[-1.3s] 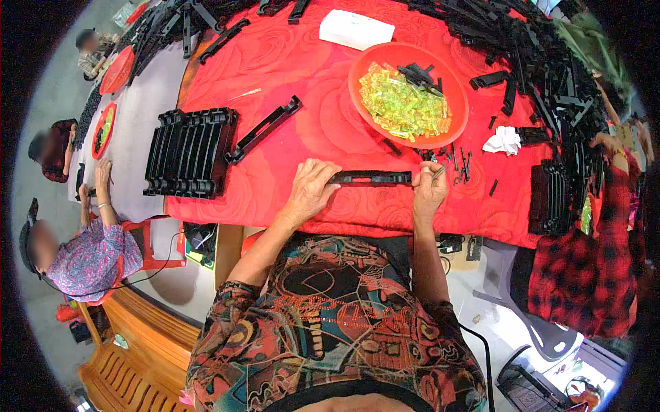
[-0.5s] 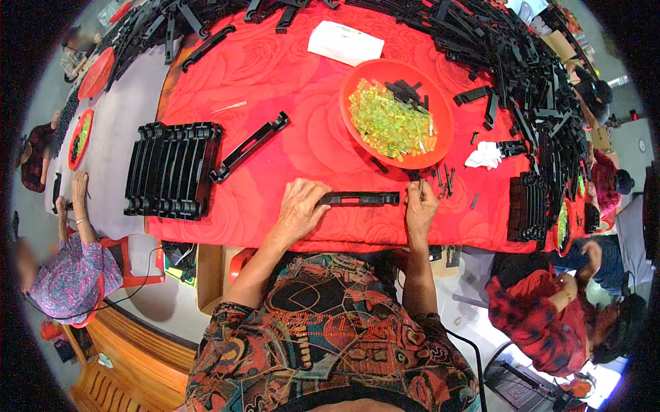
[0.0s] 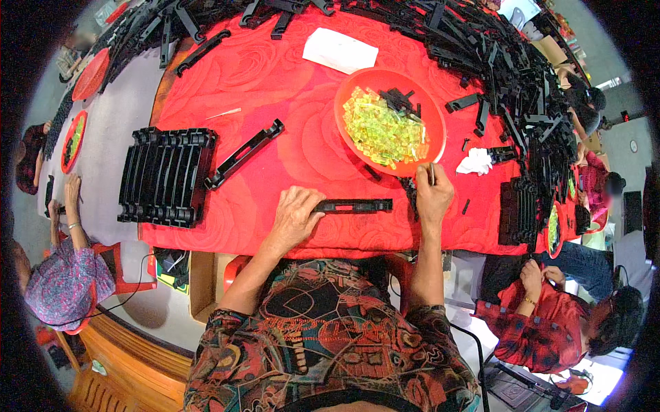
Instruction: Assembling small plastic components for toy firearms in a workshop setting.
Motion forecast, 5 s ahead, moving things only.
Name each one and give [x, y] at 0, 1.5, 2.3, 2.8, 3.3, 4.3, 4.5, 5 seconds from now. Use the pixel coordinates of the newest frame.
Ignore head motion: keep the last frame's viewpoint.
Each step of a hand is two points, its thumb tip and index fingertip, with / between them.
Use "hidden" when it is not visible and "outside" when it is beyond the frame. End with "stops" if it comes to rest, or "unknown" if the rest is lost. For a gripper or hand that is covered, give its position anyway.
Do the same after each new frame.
small metal rod tool: [432, 174] [364, 226] [380, 212] [366, 210] [361, 211] [353, 214] [352, 212] [384, 214]
small yellow-green translucent piece: hidden [342, 224] [357, 206] [344, 209] stops
left hand: [320, 214]/[321, 198] [337, 230]/[338, 214] [325, 220]/[323, 206] [323, 217]/[322, 210] [331, 219]/[335, 209] [331, 216]/[337, 208] stops
right hand: [422, 168]/[422, 172] [350, 228]/[348, 219] [369, 207]/[373, 205] [357, 206]/[361, 204] [355, 209]/[359, 205] [356, 217]/[354, 210] [353, 218]/[351, 207] [407, 191]/[391, 185]

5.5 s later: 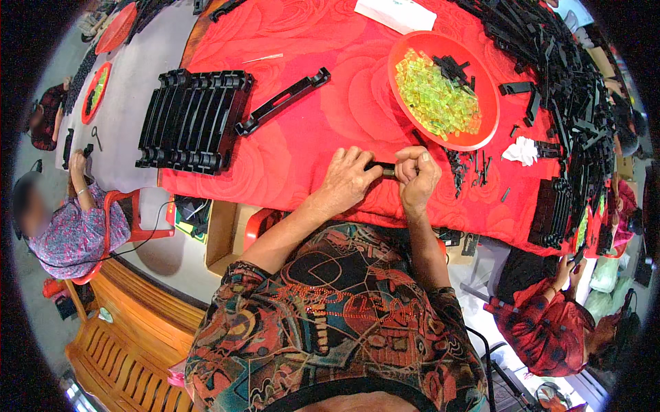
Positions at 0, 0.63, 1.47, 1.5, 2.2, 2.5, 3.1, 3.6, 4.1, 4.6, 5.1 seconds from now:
small flat black plastic strip: hidden hidden hidden hidden hidden hidden hidden hidden hidden [482, 105] [419, 157]
left hand: [370, 178]/[374, 172] [371, 177]/[375, 170] [372, 178]/[377, 171] [373, 177]/[377, 171] [371, 178]/[379, 171] [371, 177]/[379, 168] [352, 135]/[345, 133] [354, 133]/[347, 132] [355, 133]/[348, 131] [355, 131]/[349, 130] [399, 165]/[396, 156]
right hand: [425, 153]/[400, 154] [413, 156]/[400, 145] [427, 159]/[414, 153] [437, 160]/[425, 152] [419, 160]/[403, 153] [420, 155]/[406, 150] [478, 128]/[478, 125] [467, 86]/[467, 83] [466, 87]/[469, 85] [494, 98]/[493, 100] [432, 152]/[434, 152]

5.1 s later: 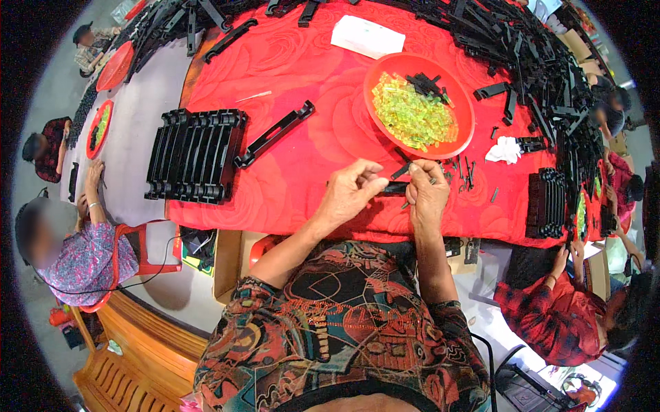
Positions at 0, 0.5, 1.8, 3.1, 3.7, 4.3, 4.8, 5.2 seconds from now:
long black plastic slotted frame: [390, 188] [390, 188] [390, 188] [366, 188] [365, 190] [372, 190] stops
small metal rod tool: [406, 204] [400, 217] [408, 233] [410, 191] hidden hidden [436, 191] [425, 196]
small flat black plastic strip: [401, 171] [390, 185] [381, 206] [375, 189] [372, 193] [374, 190] [406, 182] [397, 189]
left hand: [383, 181]/[380, 173] [380, 192]/[382, 191] [375, 210]/[368, 211] [348, 197]/[348, 180] [351, 199]/[349, 184] [361, 190]/[355, 182] stops
right hand: [413, 164]/[415, 164] [406, 178]/[404, 179] [391, 205]/[393, 205] [389, 188]/[391, 191] [385, 190]/[393, 194] [384, 190]/[396, 193] [416, 185]/[418, 188] [406, 190]/[412, 193]

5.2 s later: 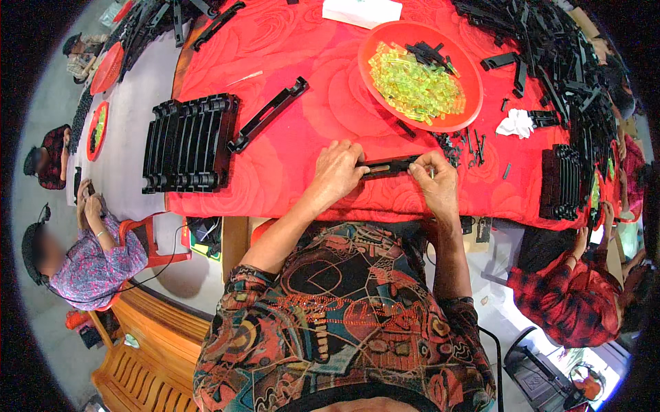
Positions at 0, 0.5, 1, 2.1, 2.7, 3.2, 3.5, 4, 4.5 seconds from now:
long black plastic slotted frame: [379, 167] [383, 178] [383, 179] [383, 186] [386, 193] [378, 191] [377, 192] [377, 176] [376, 173]
small metal rod tool: [432, 172] [432, 176] [427, 179] [429, 186] [423, 188] [434, 185] [428, 186] [427, 178] [419, 177]
small flat black plastic strip: [402, 165] [403, 165] [400, 168] [401, 179] [392, 187] [401, 181] [395, 184] [392, 175] [383, 173]
left hand: [363, 168]/[355, 159] [372, 179]/[361, 168] [370, 177]/[360, 165] [373, 188]/[366, 167] [381, 190]/[378, 190] [359, 200]/[354, 172] [360, 202]/[355, 182] [357, 175]/[353, 167] [358, 170]/[352, 167]
right hand: [412, 166]/[418, 169] [413, 168]/[418, 172] [412, 171]/[417, 174] [413, 182]/[420, 183] [400, 182]/[403, 185] [413, 176]/[416, 182] [407, 178]/[411, 184] [406, 172]/[410, 178] [397, 169]/[402, 175]

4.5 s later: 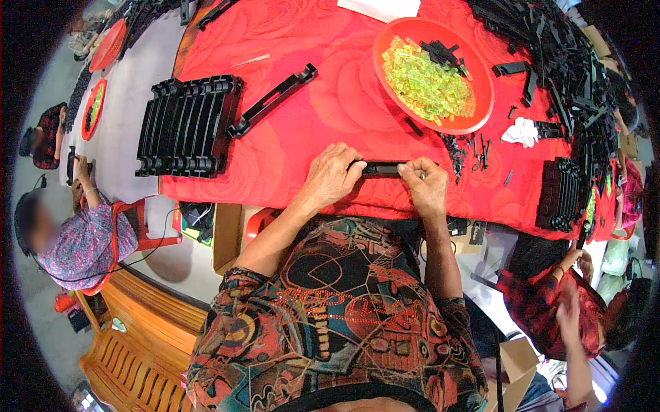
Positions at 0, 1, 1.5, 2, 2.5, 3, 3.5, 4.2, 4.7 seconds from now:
small metal rod tool: [423, 176] [413, 173] [410, 172] [410, 175] [407, 176] [405, 181] stops
left hand: [362, 164]/[355, 161] [374, 173]/[358, 163] stops

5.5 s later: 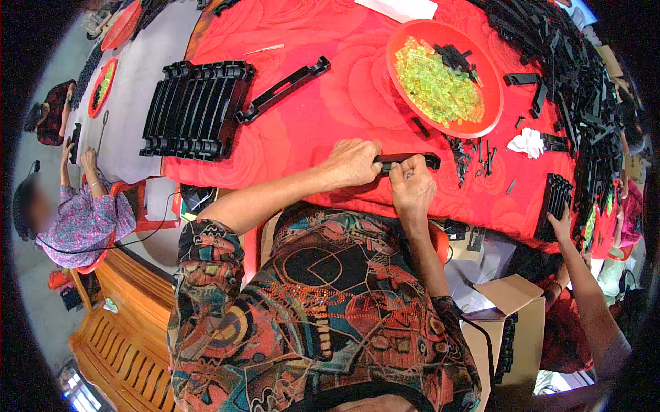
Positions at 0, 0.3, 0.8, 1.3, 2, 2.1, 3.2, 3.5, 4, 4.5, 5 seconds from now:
long black plastic slotted frame: [387, 162] [386, 161] [388, 159] [380, 160] [367, 148] [363, 147] [370, 166] stops
left hand: [376, 166]/[369, 158] [379, 166]/[370, 157] [378, 162]/[371, 156] [369, 148]/[378, 135] [385, 176]/[381, 163] [382, 176]/[377, 164] [358, 172]/[373, 164] [357, 173]/[369, 165] [361, 173]/[368, 166] [359, 173]/[367, 165] [355, 171]/[361, 166]
right hand: [395, 166]/[405, 170] [395, 165]/[405, 169] [399, 161]/[408, 166] [428, 156]/[432, 162] [405, 170]/[407, 178] [408, 169]/[409, 177] [455, 149]/[429, 144] [438, 140]/[412, 142] [435, 138]/[410, 140] [427, 134]/[404, 140] [447, 138]/[428, 144]

